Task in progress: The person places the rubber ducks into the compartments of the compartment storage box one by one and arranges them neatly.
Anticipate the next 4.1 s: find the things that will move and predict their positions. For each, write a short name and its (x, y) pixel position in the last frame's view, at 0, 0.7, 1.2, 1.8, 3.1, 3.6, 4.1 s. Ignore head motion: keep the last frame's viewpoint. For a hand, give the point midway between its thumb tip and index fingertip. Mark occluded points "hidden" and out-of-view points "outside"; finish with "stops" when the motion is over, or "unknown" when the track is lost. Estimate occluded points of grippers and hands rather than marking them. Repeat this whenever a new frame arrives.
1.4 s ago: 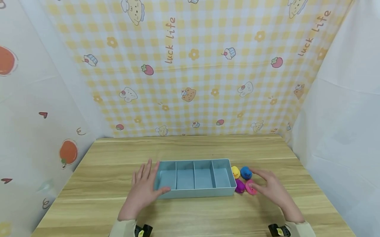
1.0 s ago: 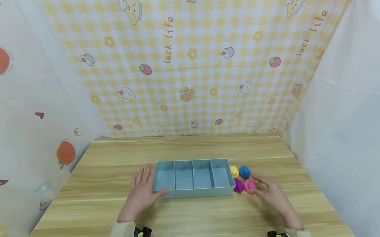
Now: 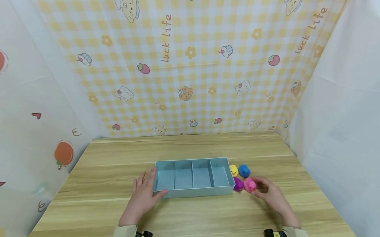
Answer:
pink rubber duck: (250, 185) (251, 185) (252, 181) (241, 177) (215, 171) (207, 170) (193, 171)
right hand: (250, 186) (251, 186) (252, 182) (242, 176) (215, 172) (206, 171) (193, 172)

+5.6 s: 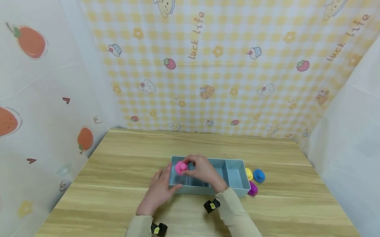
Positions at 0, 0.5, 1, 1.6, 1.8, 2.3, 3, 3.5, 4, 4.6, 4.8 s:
pink rubber duck: (181, 168) (180, 172) (179, 174) stops
right hand: (179, 170) (176, 174) (175, 175) (176, 177) (176, 176) (178, 174) (187, 172) (197, 172) (203, 173) (215, 173) (219, 173)

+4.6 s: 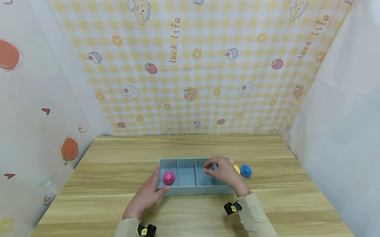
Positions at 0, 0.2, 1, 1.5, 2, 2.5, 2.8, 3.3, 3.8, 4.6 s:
purple rubber duck: (240, 184) (240, 184) (240, 184) (240, 184) (240, 184) (240, 184) (241, 184) (243, 182) (245, 175) (235, 170)
right hand: (202, 171) (206, 171) (224, 172) (238, 175) (239, 182) (239, 186) (238, 187) (241, 183) (243, 176) (234, 172)

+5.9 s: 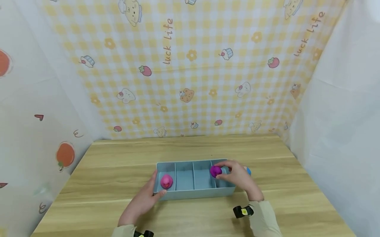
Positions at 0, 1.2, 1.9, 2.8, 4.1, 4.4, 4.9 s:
purple rubber duck: (216, 171) (198, 171) (189, 171) (184, 177) (184, 180) stops
right hand: (213, 173) (196, 173) (186, 174) (180, 180) (178, 180) (178, 180) (182, 180)

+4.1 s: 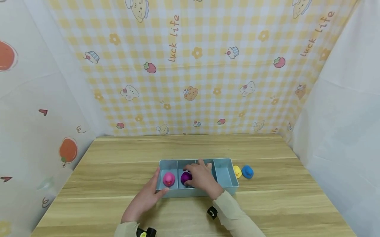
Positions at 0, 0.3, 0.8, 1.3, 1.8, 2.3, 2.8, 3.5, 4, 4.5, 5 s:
right hand: (181, 179) (181, 178) (186, 179) (195, 179) (202, 179) (209, 180) (217, 178) (232, 177) (244, 174) (247, 171) (247, 172)

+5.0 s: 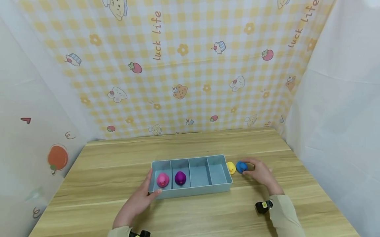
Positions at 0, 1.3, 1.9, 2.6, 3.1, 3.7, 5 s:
blue rubber duck: (241, 167) (238, 161) (232, 161) (223, 163) (214, 165) (204, 168) (198, 176)
right hand: (241, 168) (237, 161) (230, 161) (220, 163) (212, 166) (202, 169) (195, 177)

